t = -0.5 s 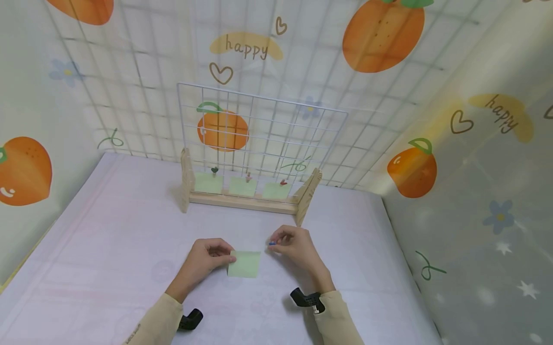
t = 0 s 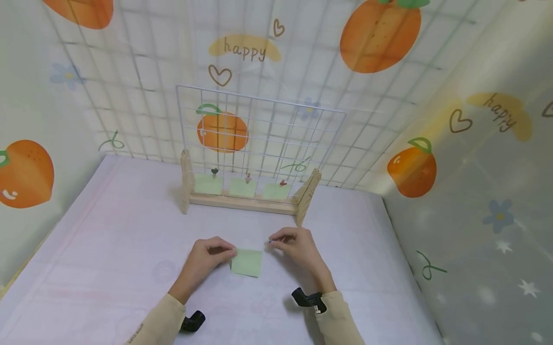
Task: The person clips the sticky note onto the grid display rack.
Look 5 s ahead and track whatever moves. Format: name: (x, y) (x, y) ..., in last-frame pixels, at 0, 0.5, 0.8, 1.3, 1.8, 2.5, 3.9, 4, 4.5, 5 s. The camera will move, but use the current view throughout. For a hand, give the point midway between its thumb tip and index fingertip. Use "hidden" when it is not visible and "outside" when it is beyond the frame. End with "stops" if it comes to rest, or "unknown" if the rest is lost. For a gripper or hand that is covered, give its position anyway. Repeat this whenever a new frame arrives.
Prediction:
light green sticky note: (247, 263) (252, 253) (255, 240) (260, 221) (265, 209) (268, 194) (274, 173) stops
small wooden clip with blue heart: (270, 242) (275, 231) (279, 225) (286, 206) (291, 200) (295, 186) (294, 162) (293, 161) (290, 157) (289, 156)
left hand: (255, 248) (260, 238) (263, 226) (266, 209) (270, 197) (275, 182) (281, 163) (280, 163) stops
right hand: (288, 239) (293, 226) (296, 218) (305, 203) (310, 198) (314, 184) (313, 160) (313, 158) (310, 155) (308, 153)

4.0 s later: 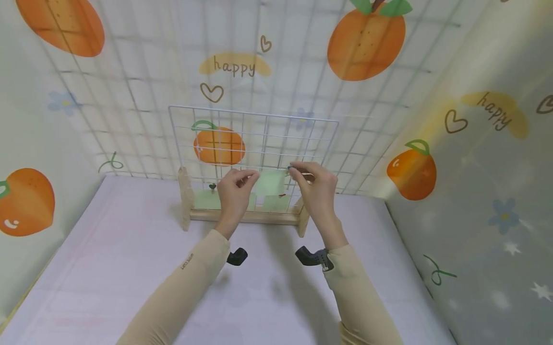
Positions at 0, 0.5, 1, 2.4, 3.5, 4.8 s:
left hand: (276, 173) (274, 171) (274, 170) (273, 169) (268, 186) (260, 219)
right hand: (308, 167) (304, 164) (303, 162) (300, 164) (304, 206) (310, 234)

